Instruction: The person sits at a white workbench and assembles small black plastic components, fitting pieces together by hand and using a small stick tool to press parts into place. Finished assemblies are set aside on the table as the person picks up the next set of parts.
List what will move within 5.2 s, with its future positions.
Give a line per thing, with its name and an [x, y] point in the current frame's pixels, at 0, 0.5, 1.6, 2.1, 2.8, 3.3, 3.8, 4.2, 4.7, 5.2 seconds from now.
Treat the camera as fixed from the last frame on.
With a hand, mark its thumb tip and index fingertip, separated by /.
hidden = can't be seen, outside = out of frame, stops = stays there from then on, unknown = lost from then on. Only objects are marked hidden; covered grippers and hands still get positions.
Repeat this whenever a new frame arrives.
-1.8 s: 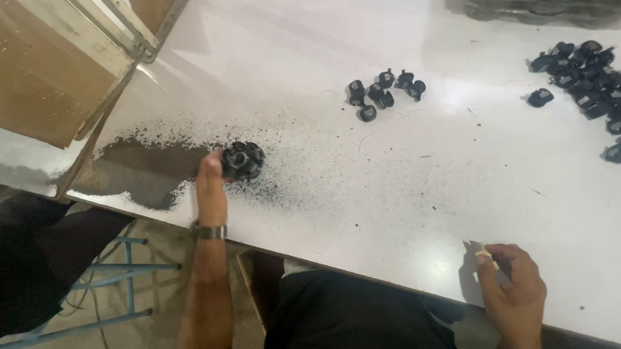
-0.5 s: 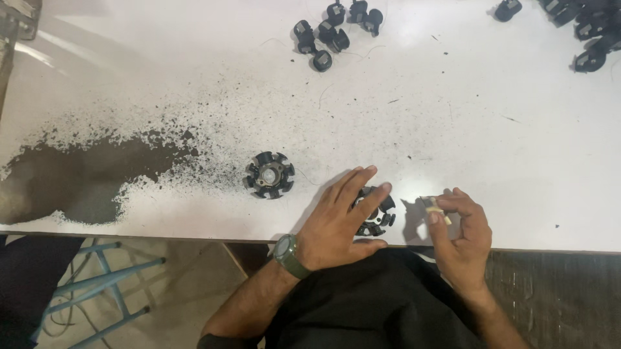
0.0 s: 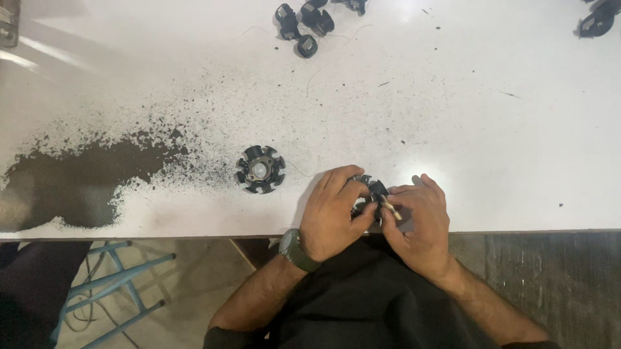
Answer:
left hand: [371, 206]/[364, 193] [365, 203]/[362, 194] [365, 201]/[359, 199] [367, 199]/[361, 196] [363, 197]/[356, 191] [363, 194]/[354, 186] [354, 192]/[353, 182] [355, 202]/[356, 195] [357, 200]/[357, 190] [354, 209]/[355, 203]
right hand: [385, 209]/[392, 198] [385, 211]/[391, 204] [384, 206]/[389, 198] [384, 207]/[389, 204] [385, 205]/[391, 200] [386, 196]/[393, 191] [382, 198]/[390, 190] [384, 200]/[391, 192] [376, 212]/[381, 207] [380, 214]/[384, 208]

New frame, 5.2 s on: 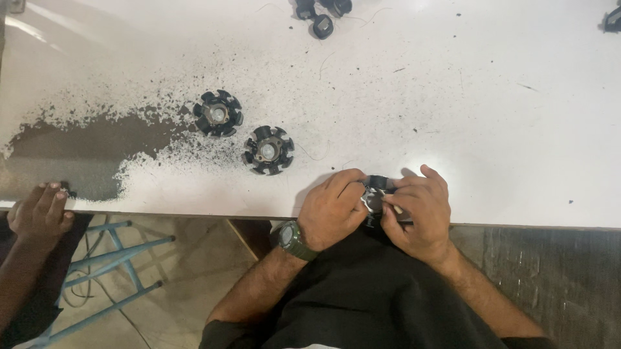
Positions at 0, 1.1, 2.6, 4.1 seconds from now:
black round stator core with metal hub: [373, 200] [377, 198] [455, 117] [455, 117]
black round stator core with metal hub: [268, 150] [268, 150] [355, 188] [357, 187]
small cream stick tool: [392, 206] [388, 229] [387, 192] [383, 193]
left hand: [360, 197]/[361, 190] [349, 191]/[351, 185] [358, 194]/[355, 173] [361, 186]/[353, 186]
right hand: [386, 203]/[391, 197] [393, 225]/[394, 228] [383, 194]/[389, 189] [378, 193]/[382, 186]

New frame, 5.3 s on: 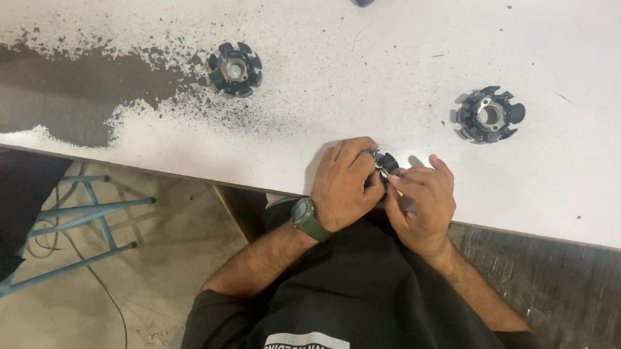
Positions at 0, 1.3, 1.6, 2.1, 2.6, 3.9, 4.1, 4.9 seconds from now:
black round stator core with metal hub: [376, 174] [370, 177] [371, 178] [371, 180] [368, 183] [368, 186] [368, 186] [373, 182]
small cream stick tool: [394, 185] [403, 174] [403, 174] [402, 175] [399, 175] [386, 189] stops
left hand: [372, 173]/[370, 168] [364, 167]/[361, 156] [370, 167]/[370, 157] [363, 168]/[364, 162] [365, 153]/[364, 149] [362, 178]/[362, 169] [354, 179]/[355, 173] [360, 180]/[359, 173]
right hand: [390, 184]/[395, 180] [396, 175]/[406, 173] [395, 175]/[406, 173] [395, 176]/[405, 173] [391, 176]/[404, 172] [380, 190]/[389, 189] [380, 191]/[388, 190] [380, 189]/[383, 182]

